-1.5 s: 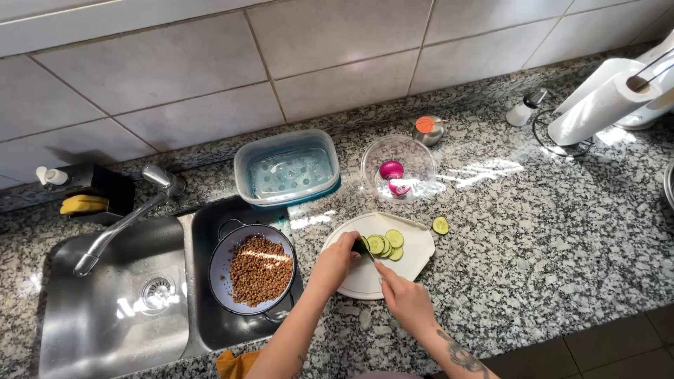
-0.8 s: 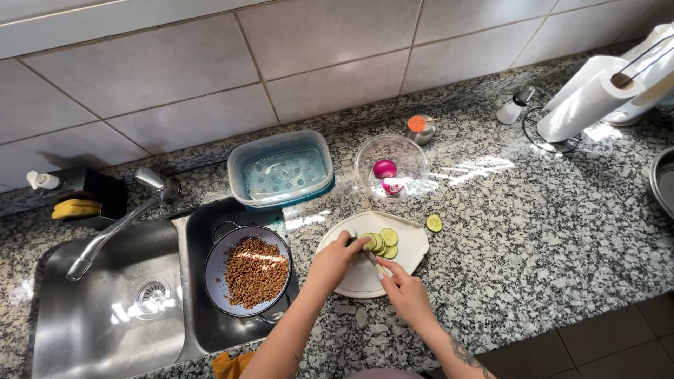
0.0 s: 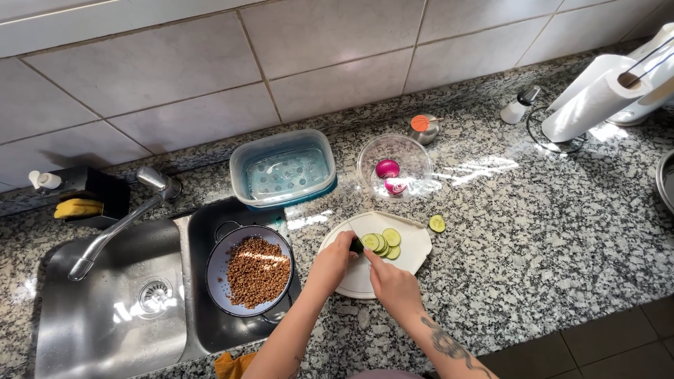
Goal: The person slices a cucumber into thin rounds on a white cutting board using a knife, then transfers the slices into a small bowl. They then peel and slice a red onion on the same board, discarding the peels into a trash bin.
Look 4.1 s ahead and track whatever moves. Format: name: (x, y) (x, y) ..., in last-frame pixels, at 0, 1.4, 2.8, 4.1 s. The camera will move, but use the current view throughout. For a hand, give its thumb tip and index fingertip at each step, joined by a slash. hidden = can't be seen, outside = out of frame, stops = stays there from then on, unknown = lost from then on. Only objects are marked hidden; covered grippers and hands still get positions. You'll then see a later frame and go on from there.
right hand: (371, 270)/(367, 251) (380, 288)/(375, 263) (387, 276)/(384, 259) (375, 274)/(370, 255)

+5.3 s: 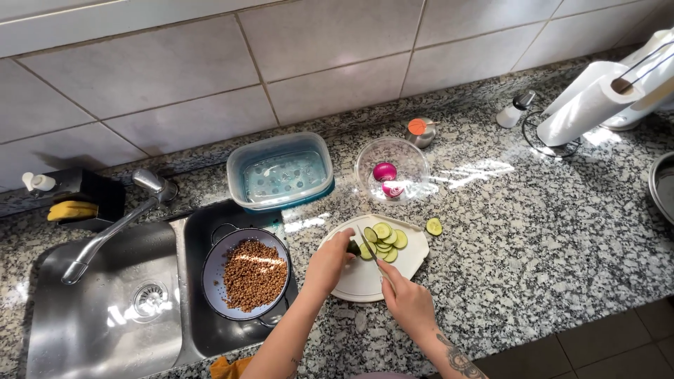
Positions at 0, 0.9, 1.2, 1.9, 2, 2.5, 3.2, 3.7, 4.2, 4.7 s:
small kitchen knife: (374, 256) (364, 258) (362, 257) (372, 261) (371, 258) (366, 260) (360, 256) (370, 261) (366, 260) (363, 256)
left hand: (348, 257)/(352, 232) (348, 250)/(347, 239) (349, 252)/(346, 240) (350, 261)/(369, 245) (342, 260)/(367, 237) (349, 251)/(347, 242) (349, 251)/(346, 240) (346, 261)/(366, 237) (351, 253)/(351, 243) (349, 254)/(349, 243)
right hand: (384, 282)/(380, 261) (375, 285)/(369, 266) (372, 282)/(366, 264) (382, 279)/(376, 264) (382, 282)/(378, 264) (376, 288)/(370, 266) (365, 277)/(360, 258) (380, 283)/(375, 265) (376, 290)/(371, 268) (371, 280)/(366, 261)

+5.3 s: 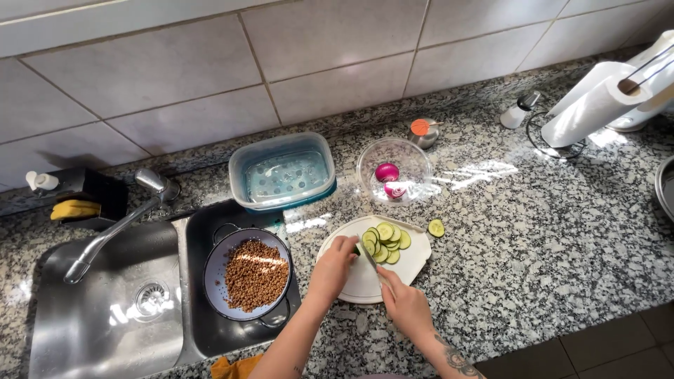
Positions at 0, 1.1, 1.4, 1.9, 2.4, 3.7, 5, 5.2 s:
small kitchen knife: (372, 262) (361, 255) (361, 256) (368, 268) (369, 260) (366, 262) (361, 253) (365, 260)
right hand: (383, 287)/(378, 270) (369, 280)/(364, 259) (368, 279)/(363, 259) (379, 296)/(375, 275) (379, 288)/(376, 266) (374, 285)/(368, 268) (369, 276)/(365, 256) (374, 286)/(369, 266)

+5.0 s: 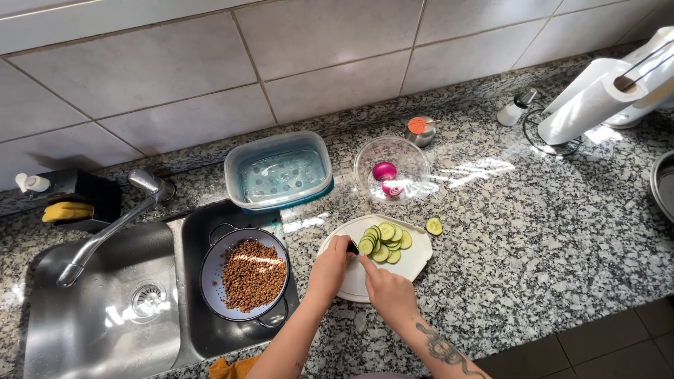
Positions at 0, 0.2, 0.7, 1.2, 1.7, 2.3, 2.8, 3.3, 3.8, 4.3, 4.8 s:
small kitchen knife: (359, 253) (363, 260) (361, 261) (365, 261) (361, 259) (360, 260) (369, 262) (363, 262) (359, 258) (357, 256) (363, 266)
right hand: (367, 276)/(363, 256) (372, 286)/(367, 265) (366, 282)/(363, 264) (374, 288)/(370, 267) (367, 285)/(364, 263) (370, 286)/(365, 267) (377, 290)/(373, 271) (373, 288)/(368, 267) (367, 283)/(363, 262) (363, 277)/(358, 259) (375, 296)/(371, 275)

